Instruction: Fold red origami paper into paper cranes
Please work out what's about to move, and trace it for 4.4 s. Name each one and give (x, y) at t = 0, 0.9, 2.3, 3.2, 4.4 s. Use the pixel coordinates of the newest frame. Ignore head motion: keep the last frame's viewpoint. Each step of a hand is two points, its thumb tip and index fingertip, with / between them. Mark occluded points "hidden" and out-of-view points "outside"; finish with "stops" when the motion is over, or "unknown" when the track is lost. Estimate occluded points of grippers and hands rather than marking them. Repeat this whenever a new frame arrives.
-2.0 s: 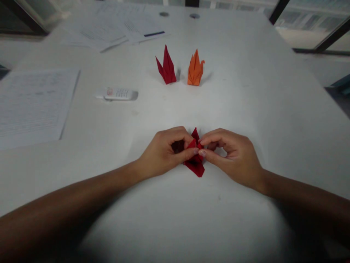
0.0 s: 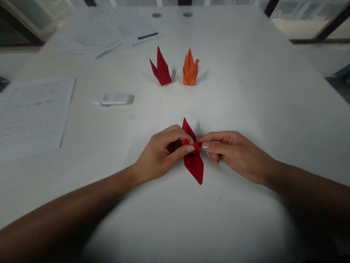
red paper crane with spread wings: (194, 152) (194, 153) (194, 155) (196, 158) (195, 163)
left hand: (195, 149)/(193, 149) (195, 149)/(192, 150) (194, 153)/(192, 153) (195, 159)/(197, 157) (199, 161)/(203, 156)
right hand: (202, 147)/(197, 149) (205, 147)/(206, 153) (203, 153)/(202, 154) (204, 153)/(211, 166) (204, 152)/(207, 163)

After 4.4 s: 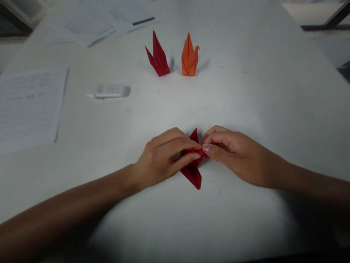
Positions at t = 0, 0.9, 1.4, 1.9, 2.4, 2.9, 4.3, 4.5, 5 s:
red paper crane with spread wings: (194, 159) (193, 157) (191, 156) (188, 158) (190, 157) (188, 154) (191, 155) stops
left hand: (198, 157)/(202, 151) (201, 155)/(202, 151) (198, 152)/(197, 150) (195, 152)/(193, 152) (198, 150)/(194, 149) (199, 146)/(195, 140) (200, 151)/(194, 141) (196, 153)/(194, 141) (193, 155)/(194, 142)
right hand: (203, 147)/(207, 159) (207, 150)/(203, 152) (205, 154)/(202, 152) (201, 154)/(201, 152) (202, 151)/(201, 151) (206, 150)/(199, 148) (211, 145)/(209, 149) (212, 143)/(209, 148) (202, 153)/(201, 151)

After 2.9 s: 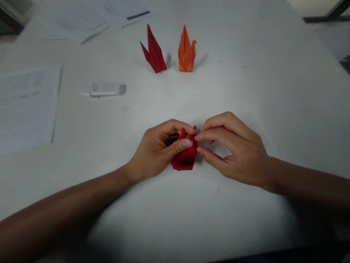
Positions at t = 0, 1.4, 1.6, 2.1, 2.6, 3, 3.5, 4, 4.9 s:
red paper crane with spread wings: (186, 151) (189, 152) (188, 154) (189, 154) (192, 131) (191, 113) (195, 135) (190, 137) (191, 129)
left hand: (197, 143)/(192, 137) (198, 149)/(192, 139) (194, 150)/(192, 138) (191, 152)/(192, 139) (176, 121)/(161, 109) (167, 111)/(155, 104) (190, 145)/(191, 125) (187, 137)/(188, 126) (185, 134)/(184, 122)
right hand: (204, 146)/(197, 145) (209, 141)/(207, 146) (210, 140)/(207, 145) (200, 150)/(199, 148) (219, 121)/(220, 124) (224, 115)/(225, 117) (209, 135)/(204, 135) (211, 125)/(211, 127) (209, 123)/(206, 117)

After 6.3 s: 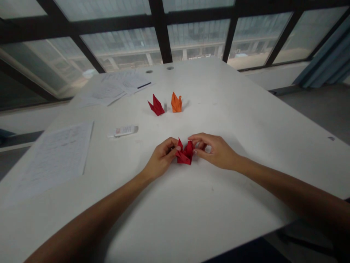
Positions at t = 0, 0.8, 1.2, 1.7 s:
red paper crane with spread wings: (185, 153) (190, 149) stops
left hand: (183, 148)/(180, 151) (187, 159)/(182, 141) (186, 159)/(183, 142) (184, 158)/(182, 142)
right hand: (196, 152)/(188, 143) (198, 141)/(200, 133) (205, 138)/(205, 130) (205, 138)/(206, 130)

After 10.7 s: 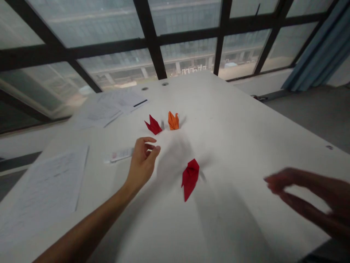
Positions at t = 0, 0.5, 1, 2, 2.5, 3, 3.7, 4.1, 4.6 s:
red paper crane with spread wings: (190, 178) (190, 178) (190, 178) (188, 179) (209, 125) (214, 117) stops
red paper crane with upright wings: (154, 126) (154, 126) (170, 135) (170, 142) (170, 138) (146, 137) (163, 140) (170, 157) (179, 164)
orange paper crane: (173, 122) (173, 122) (173, 122) (173, 122) (173, 122) (173, 122) (191, 130) (191, 126) (191, 126)
left hand: (159, 147)/(155, 141) (156, 128)/(153, 124) (172, 144)/(173, 143) (161, 146)/(158, 138) (165, 145)/(167, 144) (145, 136)/(143, 134) (158, 136)/(156, 128) (173, 162)/(177, 159) (167, 168)/(167, 162)
right hand: (277, 197)/(275, 190) (192, 161)/(185, 157) (178, 143)/(176, 134) (190, 175)/(179, 164) (216, 116)/(214, 117) (176, 116)/(176, 110) (187, 123)/(186, 115) (183, 146)/(180, 143) (185, 164)/(183, 161)

